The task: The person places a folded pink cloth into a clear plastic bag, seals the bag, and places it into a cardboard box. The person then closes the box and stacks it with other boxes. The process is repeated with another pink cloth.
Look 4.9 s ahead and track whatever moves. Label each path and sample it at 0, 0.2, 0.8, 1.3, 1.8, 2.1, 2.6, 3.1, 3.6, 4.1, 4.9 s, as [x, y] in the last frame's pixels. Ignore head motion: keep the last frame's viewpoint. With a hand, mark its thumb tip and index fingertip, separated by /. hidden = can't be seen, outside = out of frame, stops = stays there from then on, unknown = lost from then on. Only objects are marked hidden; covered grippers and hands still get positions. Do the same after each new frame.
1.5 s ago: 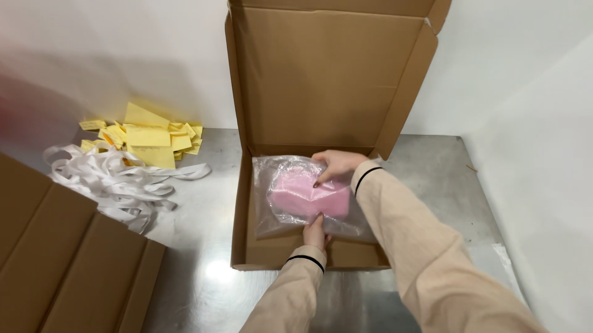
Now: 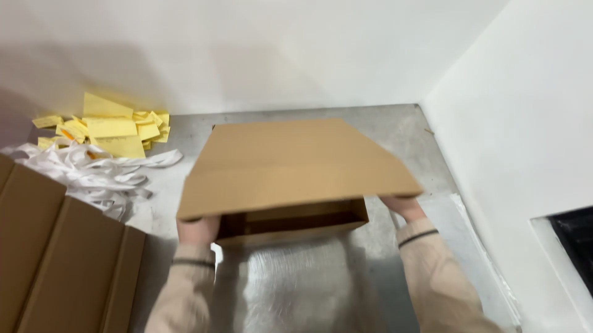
brown cardboard mailer box: [289, 180] [285, 190] [286, 198] [285, 197] [302, 199] [304, 185] [304, 176] [301, 174] [297, 171] [288, 173] [294, 174]
left hand: [218, 203]/[204, 188] [221, 257]/[186, 227] [225, 253]/[204, 230] [230, 239]/[202, 220] [152, 220]/[159, 188] [185, 188]/[184, 174] [176, 167]/[171, 190] [172, 164]/[168, 181] [171, 121]/[174, 108] [192, 149]/[196, 141] [217, 158]/[205, 136]
right hand: [382, 203]/[395, 180] [375, 236]/[398, 191] [367, 233]/[375, 205] [351, 226]/[371, 198] [455, 174]/[421, 154] [420, 149]/[409, 156] [424, 138]/[429, 169] [419, 136]/[426, 167] [420, 129]/[413, 131] [355, 130]/[347, 120] [362, 124]/[367, 113]

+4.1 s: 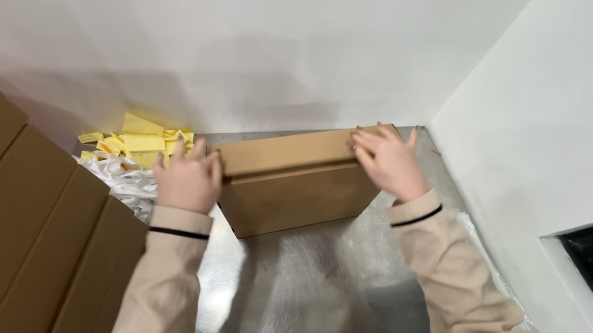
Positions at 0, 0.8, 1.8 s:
brown cardboard mailer box: [298, 183] [303, 186] [314, 219]
left hand: [217, 159]/[221, 152] [238, 167]/[228, 148] [277, 267]/[267, 245]
right hand: [357, 145]/[351, 137] [364, 140]/[370, 132] [369, 254]/[380, 235]

